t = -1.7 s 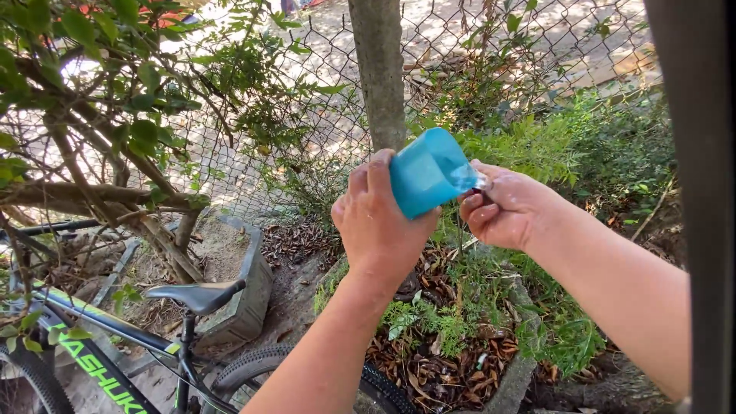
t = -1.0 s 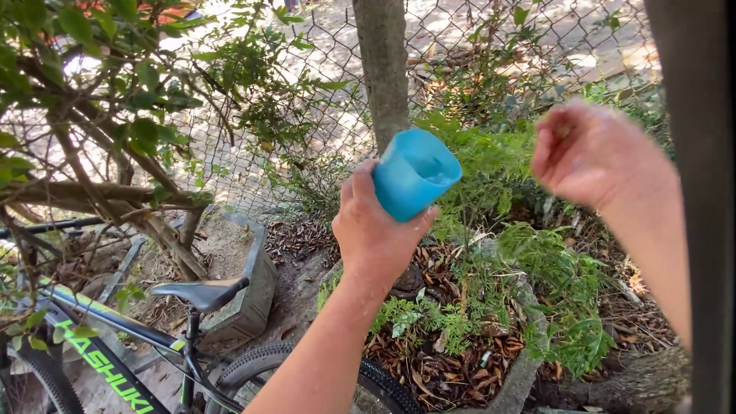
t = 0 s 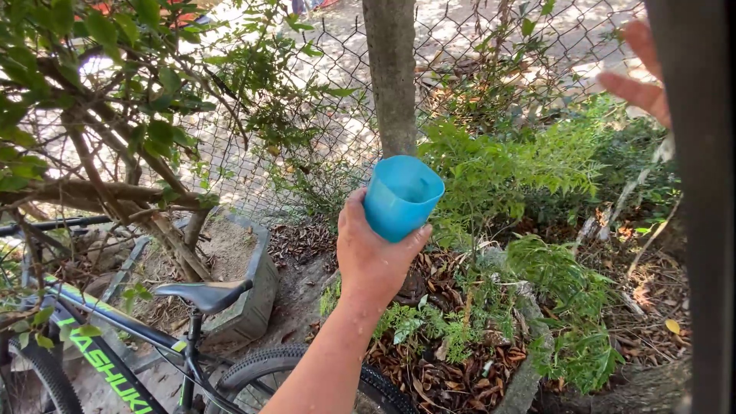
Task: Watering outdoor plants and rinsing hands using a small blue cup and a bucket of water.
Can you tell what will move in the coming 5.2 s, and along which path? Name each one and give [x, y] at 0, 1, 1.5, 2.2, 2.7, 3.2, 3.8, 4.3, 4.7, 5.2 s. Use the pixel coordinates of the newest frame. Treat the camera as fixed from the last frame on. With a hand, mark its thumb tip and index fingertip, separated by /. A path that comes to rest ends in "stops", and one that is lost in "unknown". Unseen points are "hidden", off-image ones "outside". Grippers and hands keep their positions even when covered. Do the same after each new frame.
small blue plastic cup: [403, 198] [408, 205] [434, 207] [363, 203] [405, 206] [348, 213] [379, 217] [327, 212] [322, 218] [386, 201]
left hand: [423, 233]/[367, 190] [425, 241]/[374, 196] [439, 242]/[396, 188] [386, 234]/[322, 199] [412, 239]/[366, 186] [375, 243]/[311, 210] [383, 249]/[339, 201] [347, 241]/[283, 207] [344, 246]/[279, 212] [376, 232]/[348, 173]
right hand: [670, 74]/[660, 9] [599, 77]/[574, 101] [511, 172]/[504, 191] outside [475, 170]/[464, 180] [411, 125]/[397, 145] [431, 179]/[427, 193] [386, 146]/[377, 173] [424, 75]/[407, 94] [421, 191]/[414, 204]

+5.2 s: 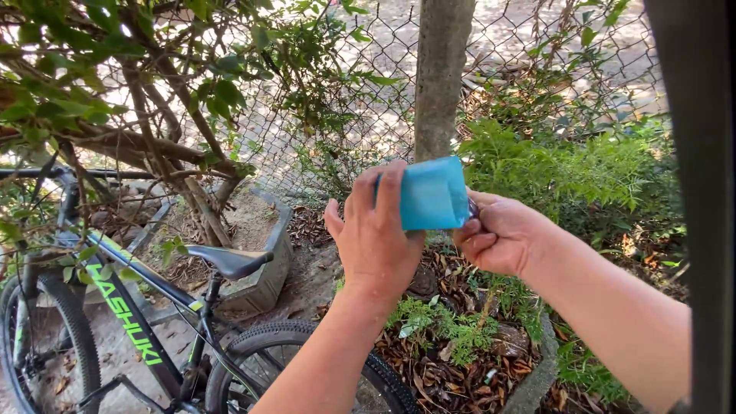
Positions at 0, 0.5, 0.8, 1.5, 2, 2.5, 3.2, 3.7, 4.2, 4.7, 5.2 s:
small blue plastic cup: [432, 194] [409, 194] [440, 197] [440, 194] [478, 206] [507, 205] [487, 197] [532, 192] [377, 180] [449, 206] [586, 333]
left hand: [415, 225]/[401, 160] [415, 226]/[370, 176] [438, 229]/[405, 172] [439, 230]/[399, 171] [464, 238]/[445, 174] [476, 236]/[487, 164] [467, 230]/[457, 163] [490, 193]/[538, 148] [374, 215]/[347, 158] [451, 247]/[418, 187] [573, 377]/[564, 305]
right hand: [465, 191]/[456, 203] [697, 49]/[658, 16] [590, 148]/[580, 154] [586, 118]/[598, 120] [656, 160]/[648, 157] [520, 216]/[517, 224] [622, 173]/[611, 173] [521, 223]/[524, 227] [593, 9]/[555, 22] [717, 217]/[705, 205] [675, 360]/[640, 348]

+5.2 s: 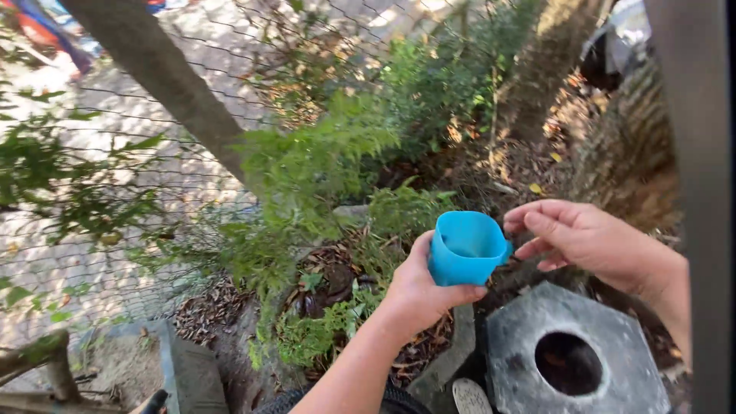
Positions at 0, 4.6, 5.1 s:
left hand: [479, 295]/[443, 235] outside outside

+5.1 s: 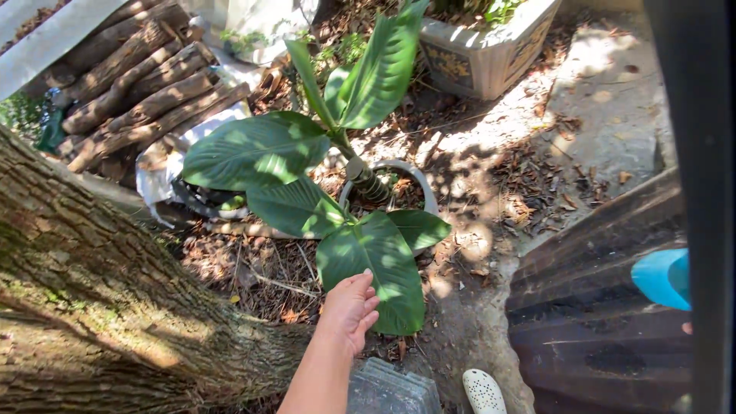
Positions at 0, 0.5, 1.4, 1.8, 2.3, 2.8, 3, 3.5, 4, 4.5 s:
small blue plastic cup: hidden hidden [444, 115] [331, 140] [280, 222] [264, 349] outside outside outside outside
left hand: [367, 274]/[372, 278] [329, 250]/[337, 254] [280, 239]/[292, 243] [260, 279]/[276, 280] [315, 355]/[325, 350] [318, 413]/[325, 403] outside outside outside outside

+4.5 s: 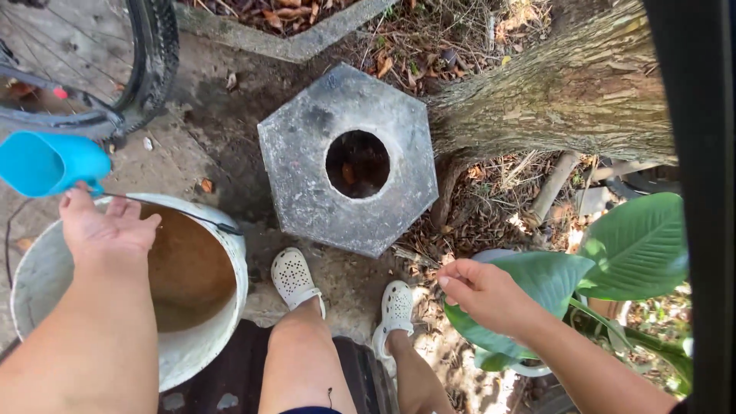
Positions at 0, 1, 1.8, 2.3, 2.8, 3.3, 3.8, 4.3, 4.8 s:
small blue plastic cup: [52, 164] [67, 306] [232, 244] [423, 180] [561, 206] [598, 244] [471, 266] [466, 243] [371, 228]
white bucket with wire handle: [144, 290] [171, 287] [288, 280] [394, 260] [472, 270] [498, 291] [518, 281] stops
left hand: [71, 180]/[78, 173] [89, 326]/[94, 324] [210, 285]/[225, 287] [396, 216]/[393, 223] [533, 219]/[541, 229] [573, 257]/[575, 267] [459, 286]/[452, 276] [462, 250]/[441, 240] [376, 218]/[365, 210]
right hand: [445, 283]/[438, 283] [478, 302]/[470, 304] [557, 344]/[544, 342] [543, 402]/[535, 401] outside outside [556, 406]/[546, 401] outside outside

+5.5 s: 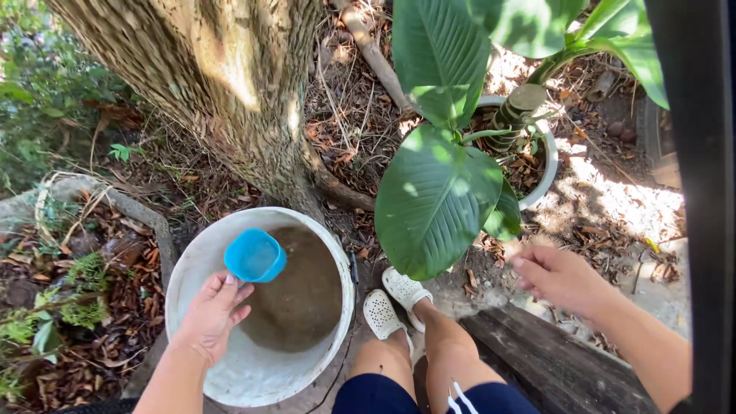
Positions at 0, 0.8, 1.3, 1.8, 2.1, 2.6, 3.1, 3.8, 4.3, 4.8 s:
small blue plastic cup: [255, 256] [553, 67] outside outside outside outside outside outside outside outside
left hand: [235, 279]/[239, 278] [500, 67]/[496, 86] outside outside outside outside outside outside outside outside
right hand: [521, 264]/[512, 270] [658, 62]/[643, 77] outside outside outside outside outside outside outside outside

